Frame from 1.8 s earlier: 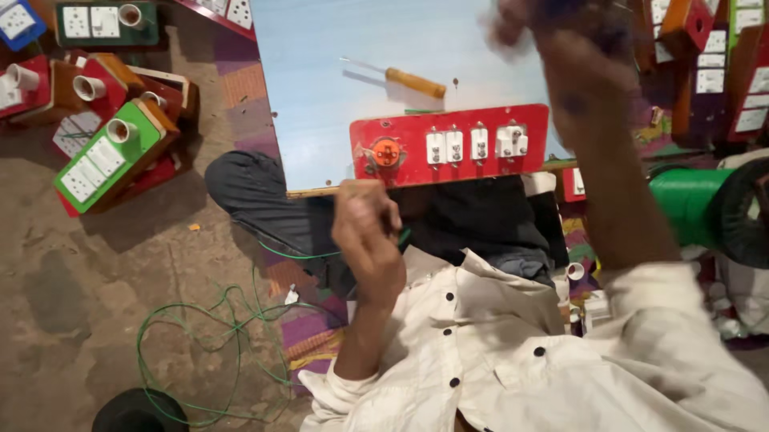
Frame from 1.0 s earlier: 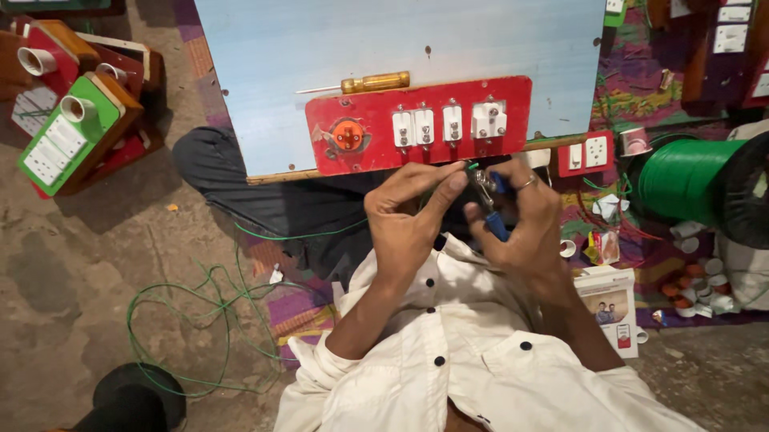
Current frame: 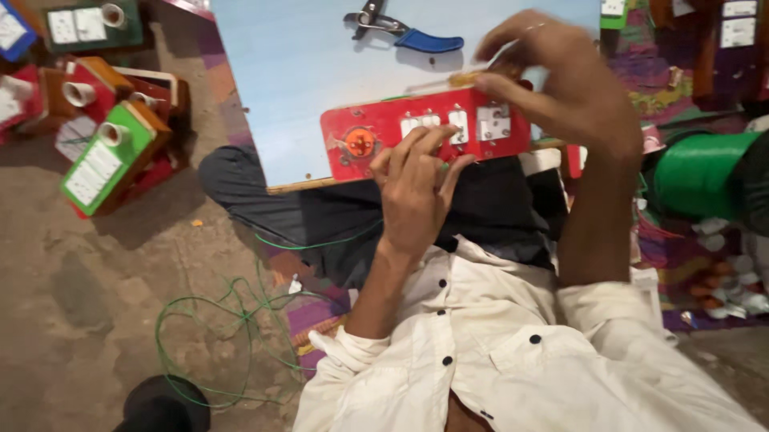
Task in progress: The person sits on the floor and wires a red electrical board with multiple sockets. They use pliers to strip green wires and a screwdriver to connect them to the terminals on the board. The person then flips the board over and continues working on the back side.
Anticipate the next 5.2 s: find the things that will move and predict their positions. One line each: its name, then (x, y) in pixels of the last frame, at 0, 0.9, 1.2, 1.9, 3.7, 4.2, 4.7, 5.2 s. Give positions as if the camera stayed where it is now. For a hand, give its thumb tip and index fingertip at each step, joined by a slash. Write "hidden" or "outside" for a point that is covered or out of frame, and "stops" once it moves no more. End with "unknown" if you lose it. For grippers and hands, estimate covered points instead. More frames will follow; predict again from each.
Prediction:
yellow-handled screwdriver: (466, 80) (519, 155) (518, 160) (521, 142) (400, 87) stops
blue-handled wire stripper pliers: (402, 32) (402, 32) (402, 32) hidden hidden (467, 182) (491, 203) (529, 162)
long green wire: (300, 247) (312, 241) (312, 241) (312, 238) (300, 242) (291, 226) (297, 222) (306, 232)
left hand: (470, 160)/(442, 167) (488, 156)/(488, 141) (500, 193)/(472, 183) (471, 174)/(477, 139) (495, 157)/(471, 125) (447, 158)/(440, 145) (473, 201)/(445, 196) (472, 141)/(468, 125)
right hand: (486, 73)/(492, 50) (536, 181)/(557, 166) (548, 199)/(550, 166) (571, 175)/(571, 155) unknown

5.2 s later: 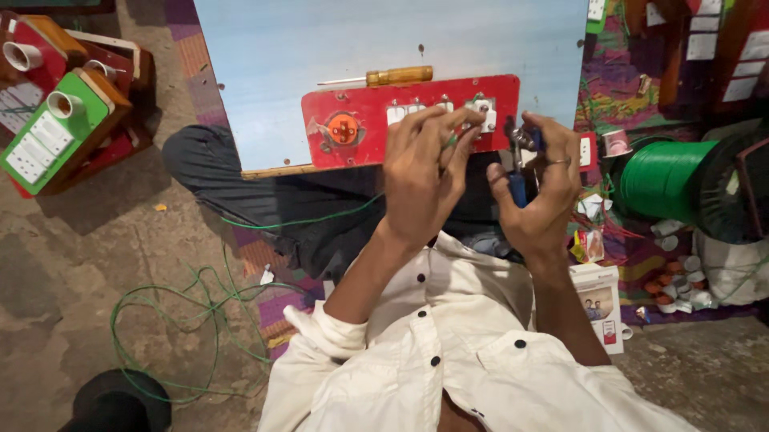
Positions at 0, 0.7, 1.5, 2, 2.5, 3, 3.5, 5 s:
yellow-handled screwdriver: (389, 77) (389, 77) (455, 67) (511, 139) (489, 155) (549, 85) (487, 135) (486, 146)
blue-handled wire stripper pliers: (519, 162) (528, 155) outside stops
long green wire: (282, 224) (276, 217) (266, 220) (266, 220) (271, 218) (266, 220) stops
left hand: (461, 138)/(458, 120) (513, 139)/(484, 114) (457, 127)/(434, 126) (434, 121)/(433, 112) (430, 126)/(432, 112) (437, 136)/(429, 121) (452, 138)/(436, 123) (449, 136)/(429, 127)
right hand: (494, 164)/(530, 120) (517, 166)/(528, 148) (480, 58)/(471, 37) (478, 130)/(482, 116) (460, 144)/(472, 139) (541, 105)/(559, 68) (515, 147)/(522, 125) (489, 151)/(507, 126)

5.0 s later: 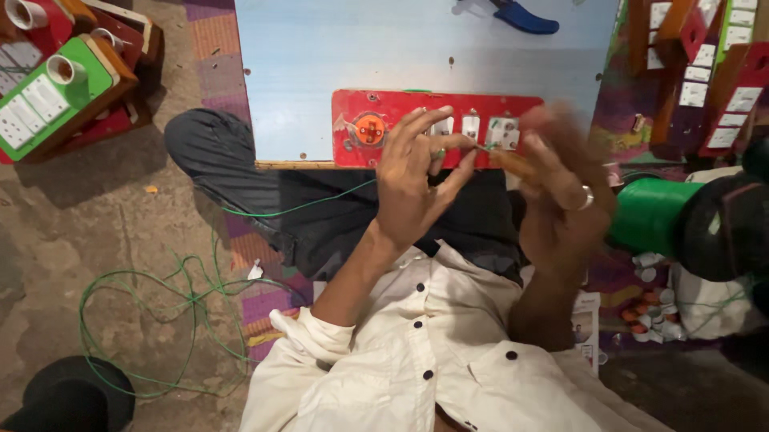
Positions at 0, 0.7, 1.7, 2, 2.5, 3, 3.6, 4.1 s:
yellow-handled screwdriver: (514, 164) (476, 152) (443, 158) (450, 157) (445, 148) (453, 156) (445, 168) (456, 163)
long green wire: (279, 214) (270, 216) (264, 216) stops
left hand: (470, 150)/(455, 140) (432, 146)/(398, 160) (412, 182)/(392, 177) (399, 176)/(409, 148) (409, 178)/(415, 134) (431, 146)/(414, 131) (433, 149)/(408, 138) (432, 154)/(408, 126)
right hand: (515, 169)/(537, 148) (475, 158)/(506, 137) (437, 165)/(423, 173) (450, 165)/(446, 171) (476, 148)/(463, 156) (472, 168)/(463, 149) (444, 172)/(456, 140) (463, 164)/(489, 141)

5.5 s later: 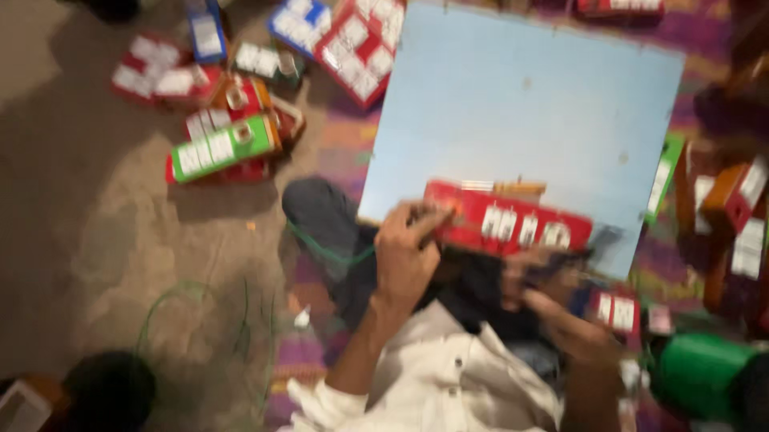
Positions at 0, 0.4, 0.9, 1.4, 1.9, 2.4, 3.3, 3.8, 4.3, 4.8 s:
yellow-handled screwdriver: (511, 188) (511, 188) (511, 188) (511, 188) (511, 188) (511, 188) (548, 198) (486, 217) (483, 220) (481, 224)
blue-handled wire stripper pliers: (571, 276) (450, 274) (465, 283) (511, 276) (501, 274) (525, 283) (535, 127) stops
left hand: (429, 237)/(448, 207) (437, 229)/(409, 198) (445, 254)/(428, 232) (439, 240)/(412, 251) (475, 240)/(449, 241) (508, 272)/(477, 237) (458, 227)/(428, 227) (458, 225)/(428, 226) (460, 213)/(429, 214) (462, 213)/(431, 212)
right hand: (534, 298)/(526, 265) (436, 283)/(428, 281) (453, 291)/(465, 264) (483, 302)/(487, 276) (485, 286)/(513, 246) (519, 305)/(533, 276) (538, 197)/(549, 178) (483, 219)/(500, 199) (474, 209)/(473, 186) (468, 219)/(462, 211)

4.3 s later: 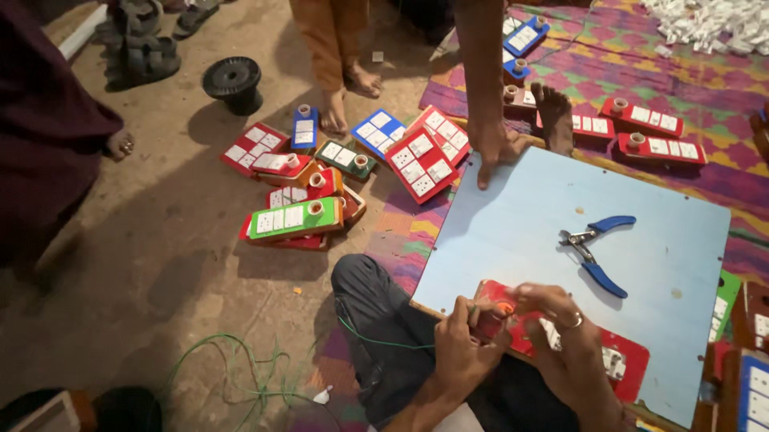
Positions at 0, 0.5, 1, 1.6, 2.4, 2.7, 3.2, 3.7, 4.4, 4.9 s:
yellow-handled screwdriver: (535, 329) (532, 332) (530, 335) (555, 353) (520, 372) (515, 366) (527, 366) (532, 358) (533, 332) (532, 339)
long green wire: (373, 341) (373, 339) (374, 339) (375, 341) (390, 330) (389, 328) (388, 331) (382, 333) (385, 329) (379, 333)
left hand: (510, 319)/(480, 314) (512, 319)/(482, 312) (513, 319)/(486, 310) (511, 319)/(492, 297) (493, 331)/(479, 330) (492, 330)/(480, 331) (493, 327)/(485, 328) (497, 330)/(484, 329) (508, 329)/(490, 321) (503, 327)/(493, 321)
right hand: (526, 317)/(528, 295) (520, 325)/(515, 315) (526, 313)/(518, 303) (532, 345)/(542, 333) (504, 346)/(515, 340) (502, 341)/(512, 331) (508, 341)/(519, 330) (509, 337)/(524, 315) (529, 324)/(544, 314) (530, 331)/(523, 316)

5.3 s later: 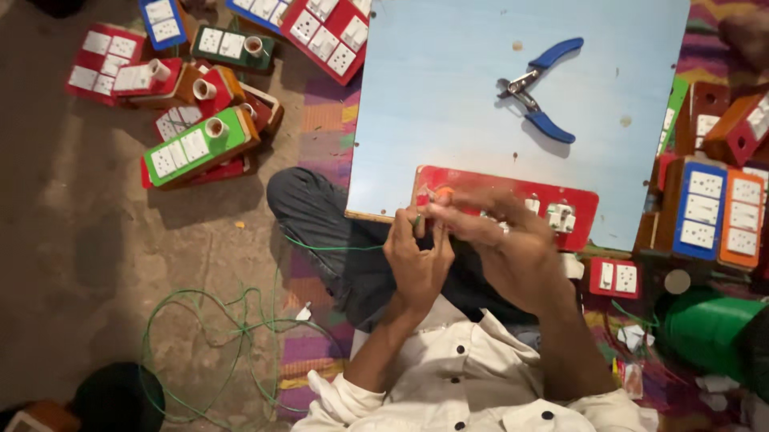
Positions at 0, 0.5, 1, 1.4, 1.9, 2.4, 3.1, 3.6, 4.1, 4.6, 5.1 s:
yellow-handled screwdriver: (473, 217) (472, 218) (672, 251) (647, 259) (620, 259) (617, 250) (614, 252) (631, 257) (619, 257) (621, 254) (625, 257)
long green wire: (324, 248) (320, 250) (347, 246) (401, 283) (395, 278) (384, 270) (384, 270) (397, 267) (388, 266) (384, 263) (373, 263)
left hand: (443, 215)/(429, 219) (450, 208)/(438, 208) (500, 251)/(482, 249) (592, 248)/(585, 228) (576, 239)/(568, 228) (534, 263)/(550, 238) (536, 265)/(550, 243) (557, 246)/(562, 231) (547, 253)/(570, 227) (552, 255)/(574, 228) (553, 255)/(574, 225)
right hand: (453, 234)/(447, 209) (473, 212)/(462, 184) (698, 257)/(745, 239) (671, 268)/(698, 258) (628, 282)/(644, 273) (645, 286)/(656, 274) (640, 285)/(657, 277) (638, 275)/(664, 272) (650, 263)/(654, 257) (619, 261)/(657, 256) (724, 306)/(674, 263)

